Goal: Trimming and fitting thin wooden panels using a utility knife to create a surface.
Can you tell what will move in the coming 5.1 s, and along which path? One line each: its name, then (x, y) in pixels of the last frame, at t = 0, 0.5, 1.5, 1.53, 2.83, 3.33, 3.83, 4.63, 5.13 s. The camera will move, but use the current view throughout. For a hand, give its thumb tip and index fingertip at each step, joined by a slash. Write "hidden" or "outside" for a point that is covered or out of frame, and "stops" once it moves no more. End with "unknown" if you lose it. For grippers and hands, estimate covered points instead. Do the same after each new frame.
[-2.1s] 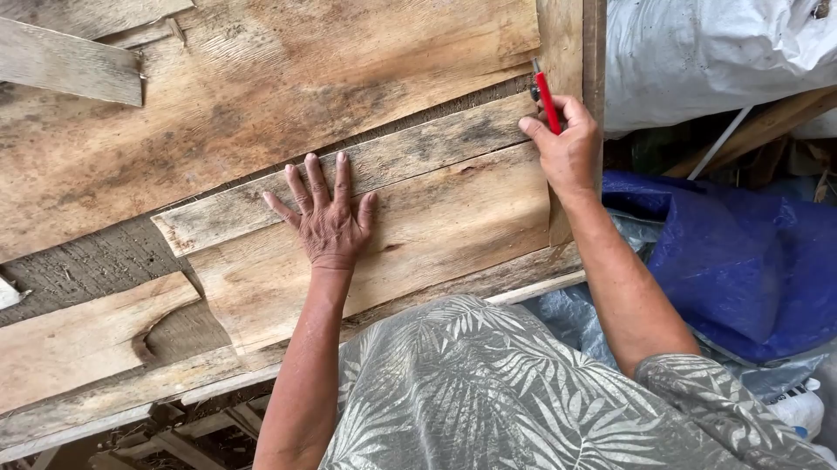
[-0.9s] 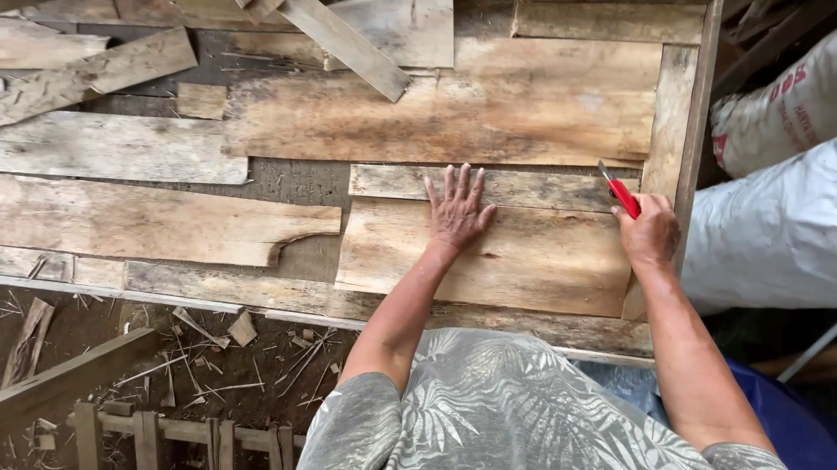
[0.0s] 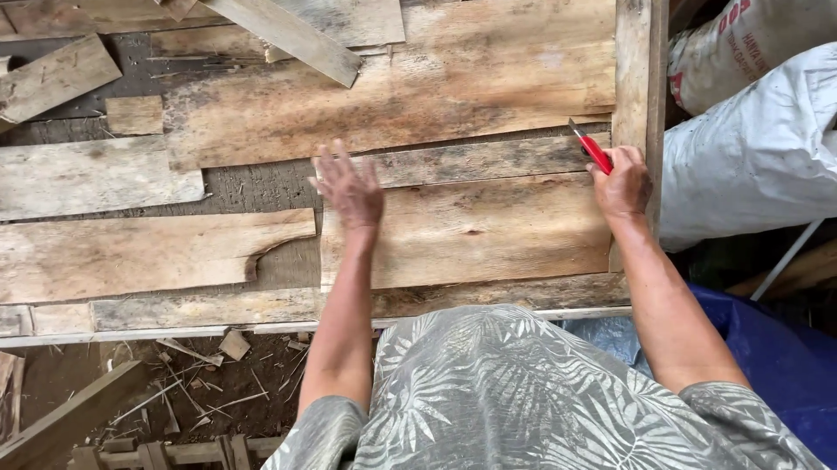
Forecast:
red utility knife: (592, 149) (600, 137) (509, 189) (511, 193) (487, 281) (434, 293) (402, 299) (202, 297) (64, 310)
left hand: (370, 158)/(338, 138) (313, 144)/(282, 122) (259, 270)/(220, 278) (258, 274)/(222, 284) (260, 320)/(262, 323) (278, 309)/(270, 314) (282, 341)/(285, 332) outside outside
right hand: (589, 168)/(602, 155) (597, 149)/(609, 139) (508, 199)/(516, 186) (507, 203)/(514, 194) (482, 298)/(480, 278) (432, 309)/(427, 300) (398, 301)/(403, 299) (200, 307)/(209, 307) (57, 320)/(65, 315)

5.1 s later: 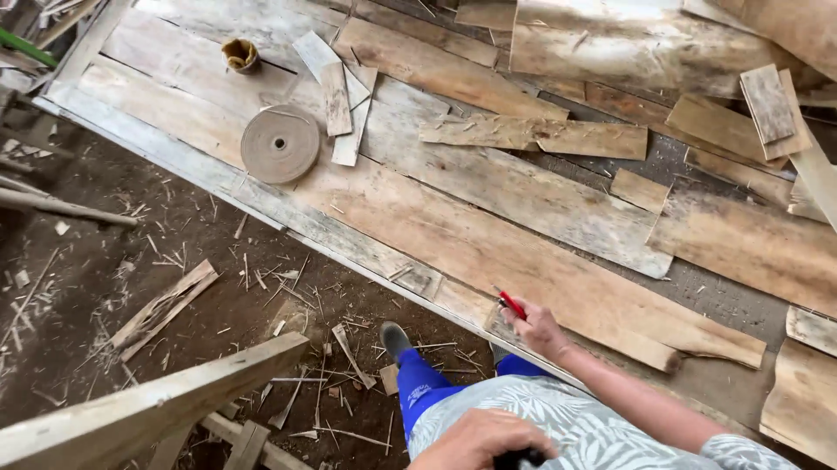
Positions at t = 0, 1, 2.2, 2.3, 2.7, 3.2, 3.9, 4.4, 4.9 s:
red utility knife: (511, 305) (419, 215) (394, 93) (393, 92) (395, 102) (393, 90) (404, 49) (408, 100) (444, 158)
thin narrow wood veneer strip: hidden hidden hidden hidden hidden outside (379, 52) (373, 121) (411, 158)
left hand: (531, 463)/(549, 455) (324, 179)/(340, 193) outside outside outside outside (317, 64)/(320, 67) (305, 142)/(312, 146) (335, 156)/(337, 161)
right hand: (504, 310)/(501, 308) (409, 216)/(408, 222) (379, 92)/(379, 96) (380, 91)/(381, 94) (382, 98)/(383, 103) (379, 88)/(383, 89) (384, 46)/(397, 51) (387, 93)/(392, 102) (423, 147)/(427, 157)

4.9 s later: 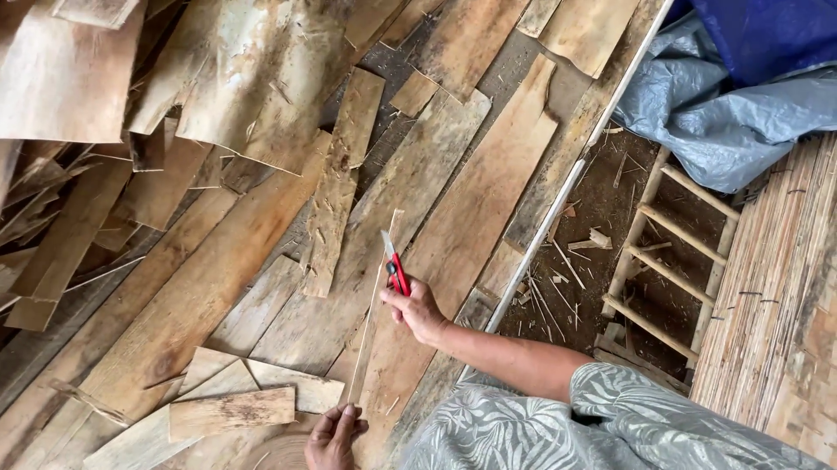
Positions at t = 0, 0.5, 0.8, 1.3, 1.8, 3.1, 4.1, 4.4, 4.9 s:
red utility knife: (396, 269) (419, 254) (415, 257) (411, 300) (446, 277) (597, 81) (601, 75) (603, 72) (598, 80)
thin narrow wood veneer strip: (375, 308) (396, 280) (394, 282) (408, 258) (450, 223) outside outside outside outside
left hand: (350, 407)/(352, 404) (357, 374)/(353, 376) (355, 381)/(367, 381) (385, 354)/(393, 353) (431, 308)/(430, 307) outside outside outside outside
right hand: (381, 291)/(389, 289) (398, 274)/(407, 271) (396, 277)/(406, 274) (401, 326)/(410, 321) (440, 297)/(444, 293) (598, 82)/(598, 77) (602, 74)/(599, 72) (605, 70)/(600, 69) (600, 81)/(597, 79)

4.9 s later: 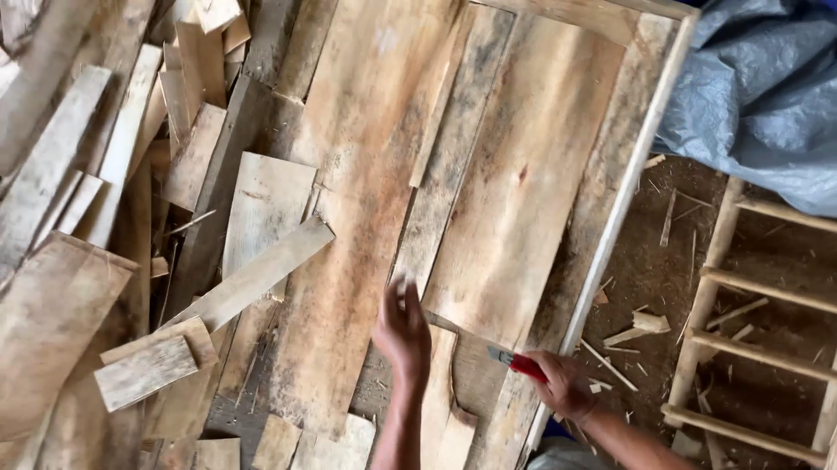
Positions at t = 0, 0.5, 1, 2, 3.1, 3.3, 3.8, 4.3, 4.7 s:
red utility knife: (522, 364) (524, 358) (613, 310) outside (483, 33) (479, 33) (479, 26) outside outside
thin narrow wood veneer strip: (442, 97) (442, 97) (442, 97) (442, 97) (448, 97) (444, 99) (445, 96) (441, 86) (480, 37)
left hand: (412, 287)/(407, 285) outside/(482, 469) (540, 379)/(524, 373) (463, 141)/(425, 171) (429, 160)/(414, 179) (427, 157)/(412, 178) (424, 156)/(412, 170) (495, 57)/(489, 57) (516, 42)/(514, 36)
right hand: (524, 370)/(523, 355) (526, 368)/(526, 359) (614, 327)/(605, 322) outside (478, 18)/(475, 22) (473, 15)/(472, 20) (474, 14)/(475, 11) (530, 25)/(521, 16) outside

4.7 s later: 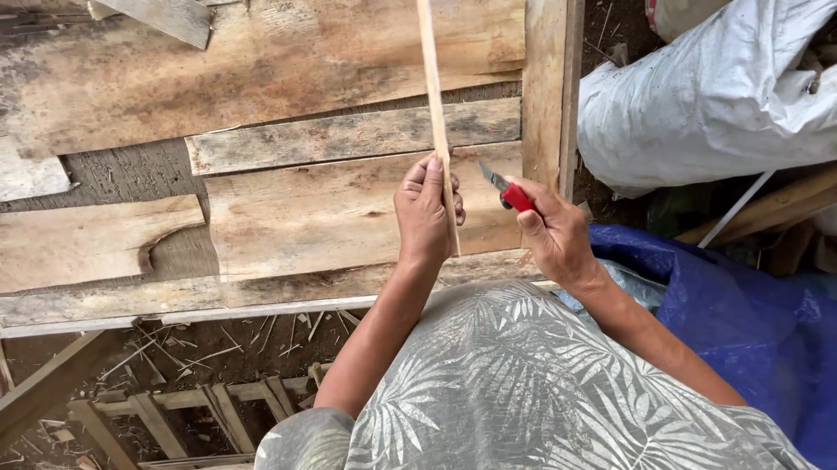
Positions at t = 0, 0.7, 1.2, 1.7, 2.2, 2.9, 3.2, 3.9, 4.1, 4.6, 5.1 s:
red utility knife: (511, 193) (540, 223) (589, 197) (563, 253) (585, 248) (603, 230) (596, 229) (678, 151) (646, 171) (602, 226) (607, 206)
thin narrow wood veneer strip: (437, 117) (523, 138) (562, 156) (572, 147) (590, 158) (612, 157) (613, 165) (621, 152) (626, 135) (607, 130) (605, 128)
left hand: (435, 160)/(449, 152) (498, 193)/(510, 176) (517, 223)/(528, 208) (528, 219)/(540, 199) (543, 223)/(554, 200) (562, 224)/(577, 205) (565, 225)/(578, 205) (578, 204)/(587, 186) (578, 195)/(587, 178) (566, 184)/(579, 166) (576, 202)/(586, 184)
right hand: (520, 214)/(508, 189) (541, 238)/(540, 201) (589, 222)/(587, 186) (564, 270)/(563, 230) (585, 267)/(583, 224) (613, 247)/(613, 203) (609, 245)/(609, 205) (676, 174)/(670, 145) (653, 190)/(647, 155) (605, 245)/(609, 202) (609, 230)/(618, 190)

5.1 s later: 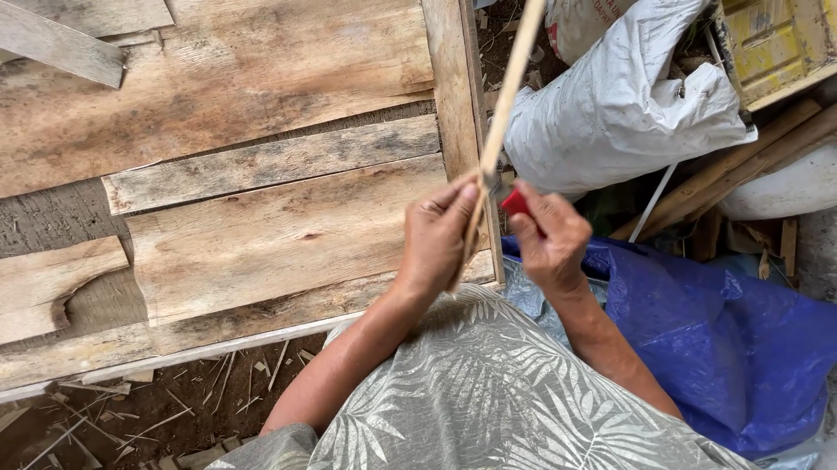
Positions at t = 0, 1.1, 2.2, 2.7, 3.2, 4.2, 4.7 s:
red utility knife: (510, 198) (523, 183) (527, 191) (590, 156) (531, 207) (544, 173) (557, 163)
thin narrow wood veneer strip: (498, 131) (505, 143) (390, 148) (476, 196) (510, 194) (500, 201) (476, 212)
left hand: (484, 199)/(492, 182) (474, 198)/(481, 181) (448, 175)/(469, 182) (471, 214)/(482, 193) (503, 198)/(514, 165) (489, 198)/(498, 169) (475, 208)/(495, 185)
right hand: (515, 220)/(518, 184) (524, 213)/(530, 175) (504, 200)/(507, 194) (566, 153)/(580, 136) (536, 223)/(533, 189) (546, 184)/(545, 160) (538, 159)/(546, 139)

